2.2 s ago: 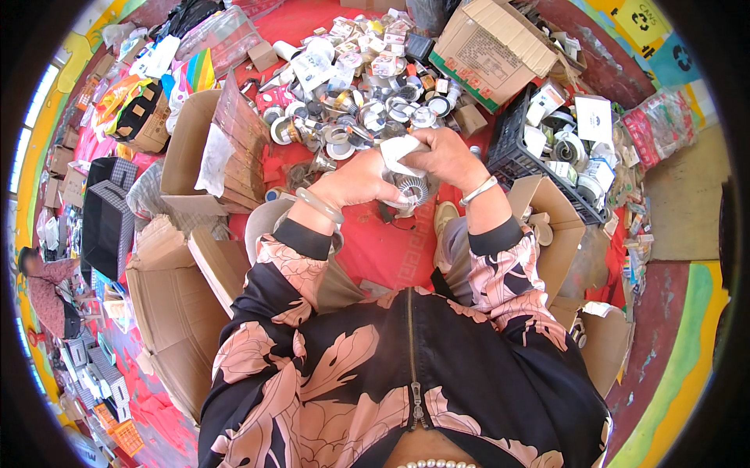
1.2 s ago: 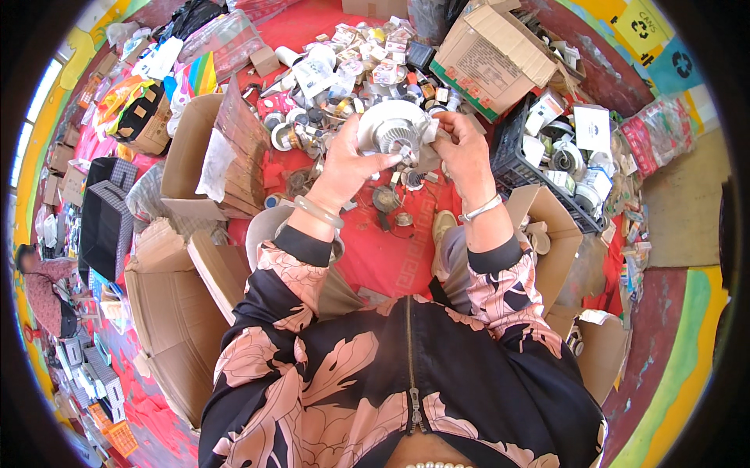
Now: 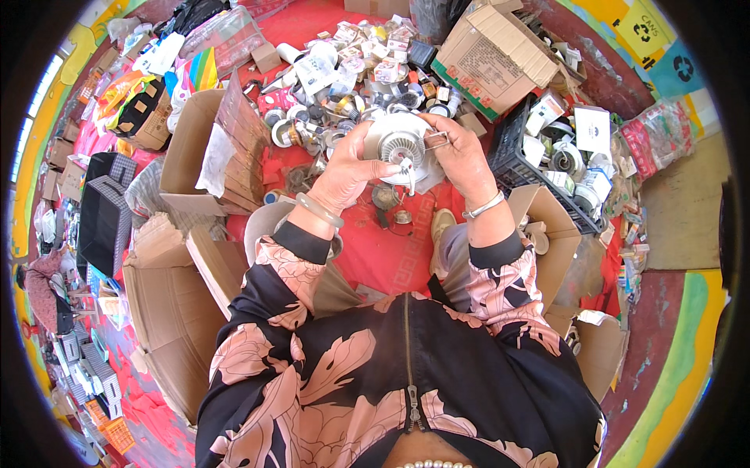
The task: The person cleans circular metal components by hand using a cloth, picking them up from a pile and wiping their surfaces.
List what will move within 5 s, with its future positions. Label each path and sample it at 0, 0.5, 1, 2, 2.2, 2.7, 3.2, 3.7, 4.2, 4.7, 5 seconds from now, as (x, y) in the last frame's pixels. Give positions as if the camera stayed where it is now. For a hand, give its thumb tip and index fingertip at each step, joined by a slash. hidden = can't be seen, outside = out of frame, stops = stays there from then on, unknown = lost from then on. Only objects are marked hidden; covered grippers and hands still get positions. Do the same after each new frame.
round white and silver downlight fixture: (397, 143) (358, 110) (371, 118) (402, 140) (397, 143) (401, 145) (408, 176) (402, 168) (404, 188) (393, 131) (368, 124)
small white wipe: (430, 171) (433, 164) (407, 112) (431, 125) (428, 132) (429, 130) (417, 148) (448, 146) (412, 165) (412, 138) (365, 184)
left hand: (396, 169)/(397, 125) (350, 125)/(346, 94) (370, 129)/(365, 103) (402, 156)/(395, 126) (393, 155)/(394, 124) (403, 162)/(404, 133) (409, 189)/(419, 157) (405, 186)/(405, 157) (408, 208)/(409, 180) (362, 120)/(398, 123) (309, 110)/(372, 102)
right hand: (425, 133)/(418, 122) (444, 144)/(441, 136) (406, 137)/(402, 117) (434, 132)/(432, 111) (426, 137)/(418, 116) (428, 133)/(423, 119) (421, 153)/(410, 136) (441, 141)/(444, 133) (412, 173)/(408, 155) (420, 144)/(422, 125) (374, 194)/(370, 172)

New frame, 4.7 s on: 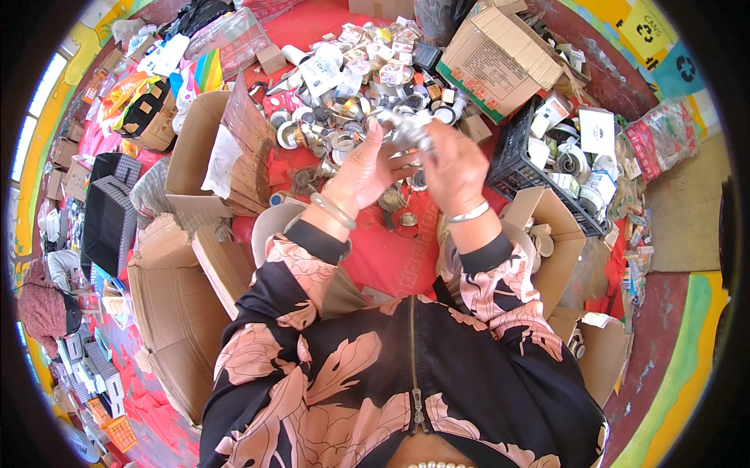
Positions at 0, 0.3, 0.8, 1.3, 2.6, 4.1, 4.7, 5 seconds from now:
round white and silver downlight fixture: (401, 133) (375, 127) (399, 153) (374, 142) (392, 155) (196, 187) (254, 231) (273, 234)
small white wipe: (420, 140) (373, 186) (418, 124) (388, 161) (414, 138) hidden hidden hidden
gray cloth: hidden hidden hidden hidden hidden (351, 215) (290, 357) (256, 315)
left hand: (370, 122)/(405, 126) (316, 112)/(380, 105) (364, 116)/(407, 118) (355, 125)/(371, 113) (377, 128)/(395, 120) (166, 182)/(175, 152) (235, 226)/(259, 191) (308, 284)/(278, 223)
right hand: (427, 147)/(429, 128) (382, 197)/(377, 175) (422, 133)/(425, 114) (403, 163)/(392, 149) (417, 151)/(409, 139) (433, 178)/(426, 168) (320, 351)/(262, 322) (291, 335)/(231, 313)

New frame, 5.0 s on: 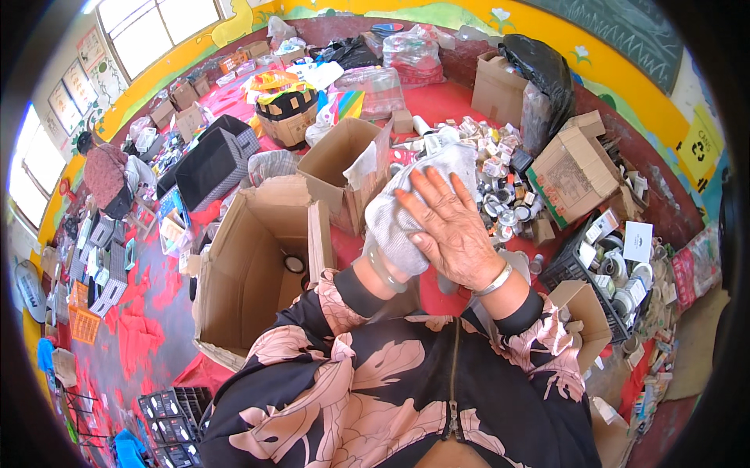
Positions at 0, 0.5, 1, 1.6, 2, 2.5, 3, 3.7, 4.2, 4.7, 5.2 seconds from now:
round white and silver downlight fixture: (412, 199) (428, 210) (443, 220) (449, 206) (453, 196) (466, 221) (467, 167) (472, 201) (470, 171) stops
gray cloth: (412, 205) (425, 201) (446, 199) (446, 201) (551, 225) (483, 181) (480, 195) (484, 207) (476, 199) (463, 216) (457, 225)
left hand: (431, 224)/(429, 184) (435, 213)/(448, 194) (431, 181)/(458, 171) (434, 195)/(455, 186) (439, 175)/(459, 169) (469, 190)/(481, 176) (474, 192)/(477, 173) (467, 182)/(480, 173) (479, 195)/(473, 171) (450, 197)/(465, 182) (454, 197)/(458, 183)
right hand: (418, 235)/(404, 193) (441, 234)/(431, 196) (462, 205)/(465, 171) (457, 220)/(457, 199) (593, 214)/(580, 197) (491, 206)/(499, 173) (486, 208)/(510, 178) (484, 209)/(492, 185) (477, 219)/(485, 189) (468, 227)/(471, 185) (464, 239)/(465, 198)

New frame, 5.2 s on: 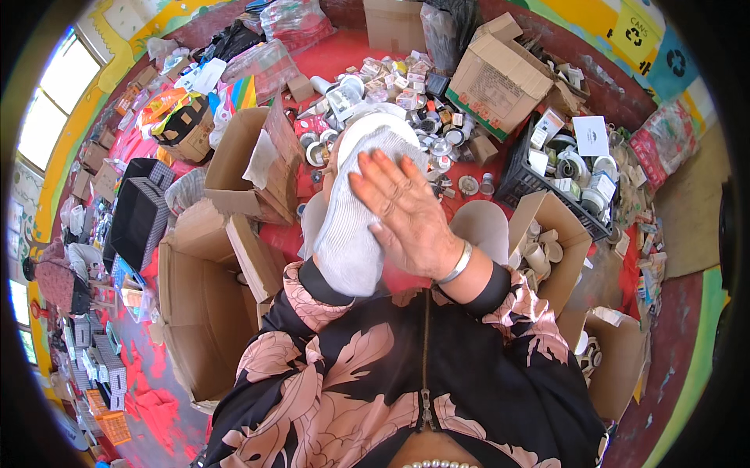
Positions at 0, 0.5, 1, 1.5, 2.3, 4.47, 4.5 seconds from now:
round white and silver downlight fixture: (361, 135) (353, 156) (394, 190) (392, 186) (438, 163) (433, 137) (426, 135)
gray cloth: (357, 211) (429, 174) (421, 178) (435, 176) (473, 176) (453, 182) (448, 179)
left hand: (354, 167)/(355, 147) (325, 144)/(345, 118) (386, 152)/(406, 146) (366, 151)/(386, 138) (382, 194)/(387, 165) (369, 161)/(387, 150) (369, 161)/(391, 149)
right hand: (375, 221)/(354, 175) (461, 152)/(430, 142) (425, 155)/(423, 139) (445, 147)/(435, 144) (480, 140)/(467, 134) (457, 168)/(460, 157) (453, 172)/(456, 158)

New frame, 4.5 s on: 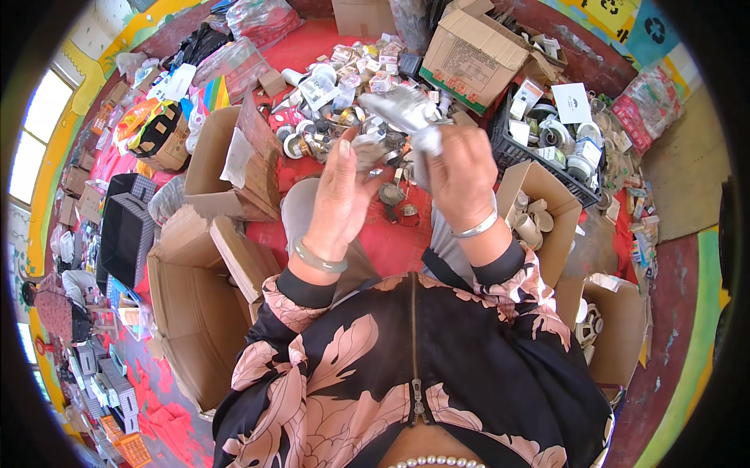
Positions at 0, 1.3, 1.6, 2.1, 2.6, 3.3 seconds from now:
round white and silver downlight fixture: (398, 111) (397, 175) (383, 171) (334, 143) (347, 153) (346, 163)
gray cloth: (425, 154) (412, 171) (393, 173) (443, 177) (395, 212) (398, 194)
left hand: (342, 144)/(365, 130) (416, 222)/(383, 135) (401, 216)/(370, 121) (290, 140)/(334, 118) (303, 153)/(341, 124) (289, 155)/(342, 121)
right hand: (430, 147)/(432, 132) (407, 149)/(411, 140) (394, 169)/(391, 153) (469, 127)/(464, 116) (402, 184)/(386, 173) (396, 173)/(387, 163)

